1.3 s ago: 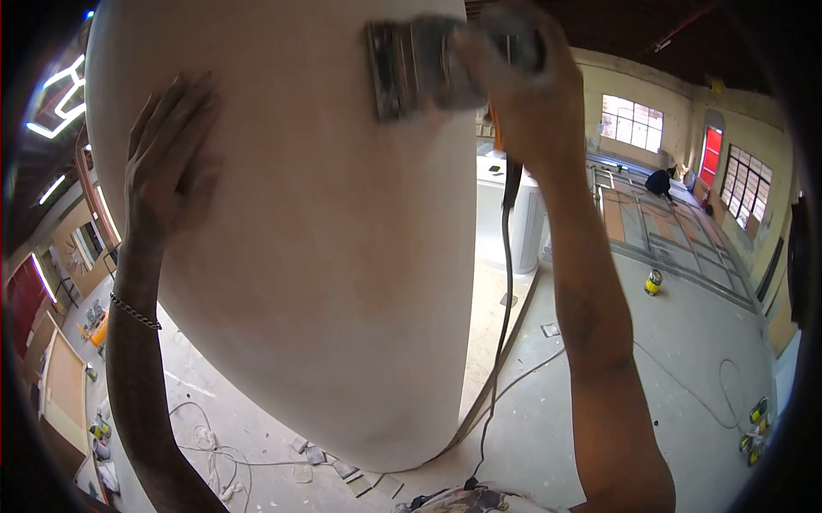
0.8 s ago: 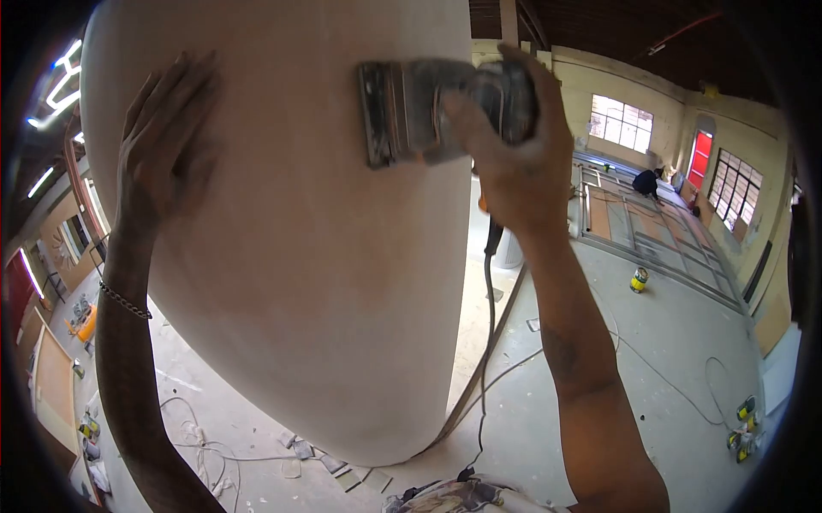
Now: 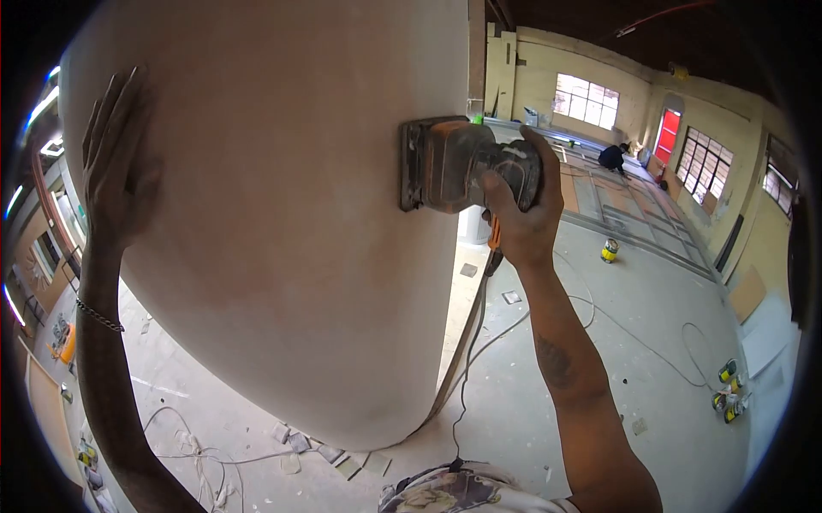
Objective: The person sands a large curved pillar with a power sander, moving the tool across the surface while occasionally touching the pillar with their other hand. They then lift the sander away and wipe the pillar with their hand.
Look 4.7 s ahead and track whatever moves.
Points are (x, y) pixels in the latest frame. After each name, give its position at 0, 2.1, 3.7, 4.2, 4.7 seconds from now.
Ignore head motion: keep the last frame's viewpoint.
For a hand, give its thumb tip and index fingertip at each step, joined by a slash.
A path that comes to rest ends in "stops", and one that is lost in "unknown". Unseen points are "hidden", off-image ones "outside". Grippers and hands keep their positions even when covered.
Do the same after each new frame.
black and orange corded power sander: (462, 167) (446, 26) outside (467, 3) (486, 80)
left hand: (150, 148)/(150, 94) (153, 142)/(153, 82) (151, 149)/(146, 94) (146, 159)/(138, 100) (148, 155)/(134, 103)
right hand: (482, 167)/(525, 124) (492, 5)/outside outside outside (493, 85)/(526, 56)

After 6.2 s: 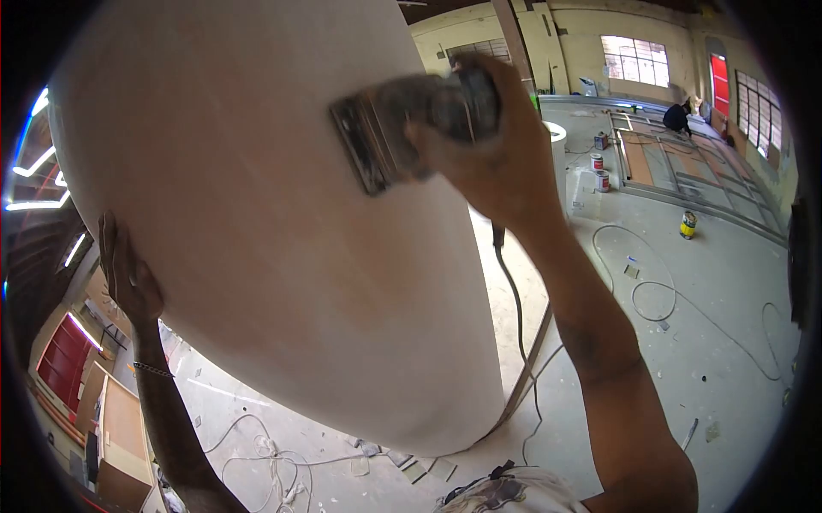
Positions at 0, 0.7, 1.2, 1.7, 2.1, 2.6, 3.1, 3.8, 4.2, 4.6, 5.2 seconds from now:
black and orange corded power sander: (408, 126) (340, 27) (428, 162) (418, 157) outside (342, 14) (399, 267) (290, 105) outside (278, 59) (403, 305)
right hand: (417, 136)/(459, 66) outside (439, 172)/(487, 111) (430, 167)/(474, 101) outside outside (407, 286)/(459, 222) (263, 109)/(342, 17) outside (241, 54)/outside (406, 327)/(457, 276)

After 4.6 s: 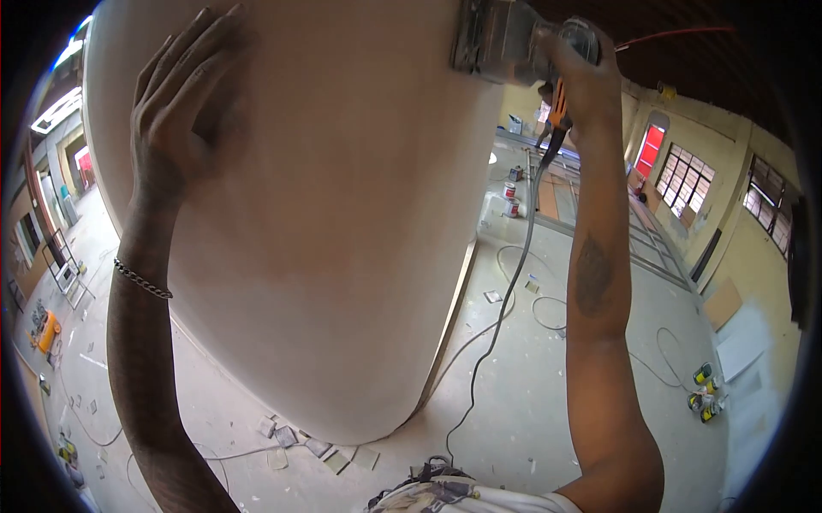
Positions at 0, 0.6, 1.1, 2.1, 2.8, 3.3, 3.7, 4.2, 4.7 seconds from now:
black and orange corded power sander: (516, 42) (477, 229) (463, 261) hidden (482, 233) (472, 243) (462, 269) (458, 276) (467, 257)
right hand: (538, 36)/(568, 32) (481, 245)/(524, 212) (463, 282)/(505, 248) unknown

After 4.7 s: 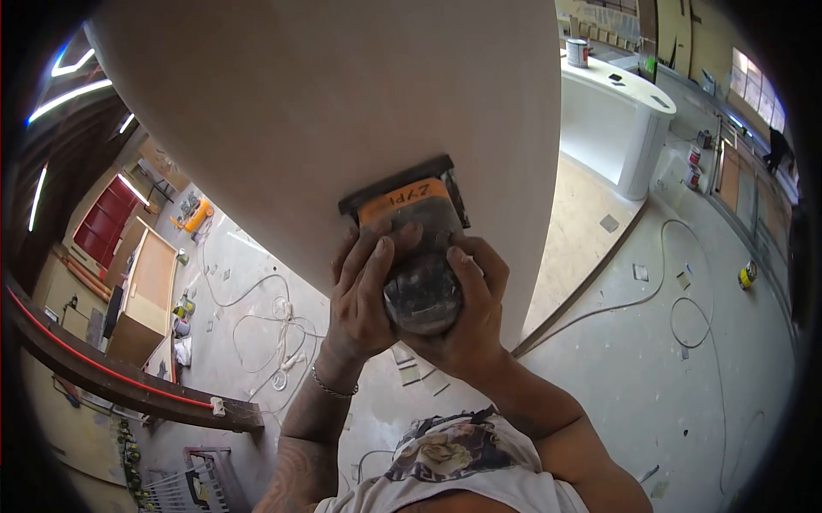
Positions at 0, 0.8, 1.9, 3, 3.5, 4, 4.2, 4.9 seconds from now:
black and orange corded power sander: (414, 246) outside (432, 104) (445, 62) outside outside (447, 11) (460, 208)

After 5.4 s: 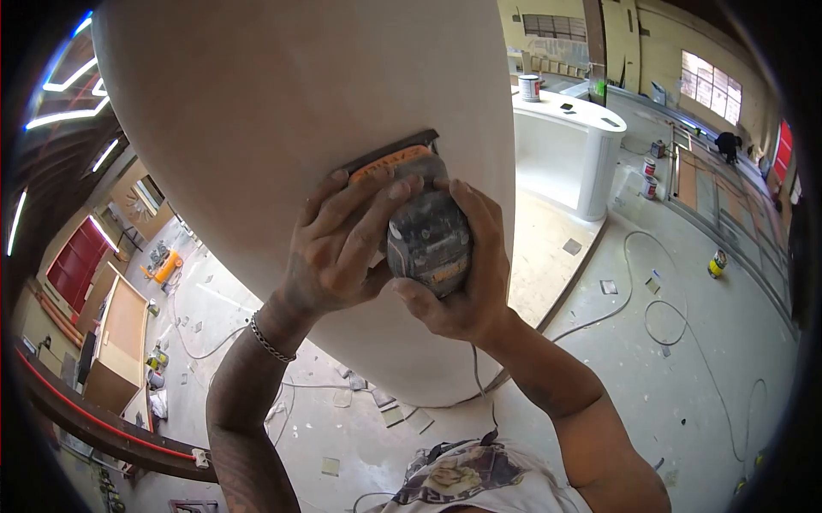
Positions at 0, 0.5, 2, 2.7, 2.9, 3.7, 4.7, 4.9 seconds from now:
black and orange corded power sander: (419, 215) (355, 14) outside outside (451, 44) (470, 75) (498, 41) (509, 160)
left hand: (399, 237)/(401, 181) (372, 7)/outside outside (412, 10)/outside (416, 88)/outside (435, 114)/(436, 20) (464, 87)/outside (477, 196)/(497, 119)
right hand: (389, 277)/(460, 173) outside outside outside (421, 64)/outside (435, 112)/(504, 19) (479, 51)/(521, 9) (494, 204)/(549, 124)

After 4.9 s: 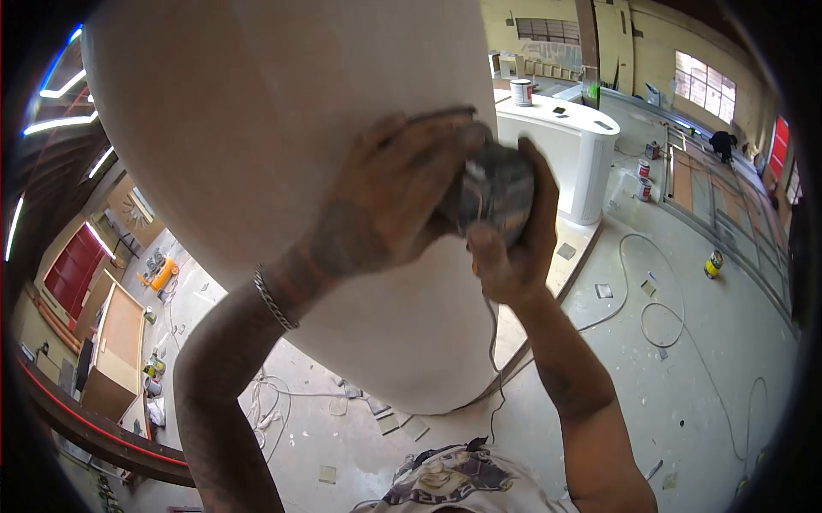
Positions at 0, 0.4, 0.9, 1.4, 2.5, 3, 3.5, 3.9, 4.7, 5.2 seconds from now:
black and orange corded power sander: (483, 180) (465, 136) (384, 3) (395, 0) (431, 188) (384, 110) (389, 183) (353, 91) (395, 274) (350, 105)
left hand: (453, 216)/(469, 137) (432, 178)/(432, 82) (361, 46)/outside (369, 33)/outside (400, 221)/(402, 136) (348, 149)/(339, 60) (353, 200)/(359, 129) (304, 133)/(302, 50) (385, 291)/(389, 253) (331, 103)/(318, 3)
right hand: (465, 228)/(526, 140) (438, 162)/(504, 76) outside outside (400, 233)/(476, 135) (337, 157)/(420, 33) (349, 237)/(426, 115) (306, 136)/(405, 5) (380, 332)/(427, 259) (278, 109)/outside

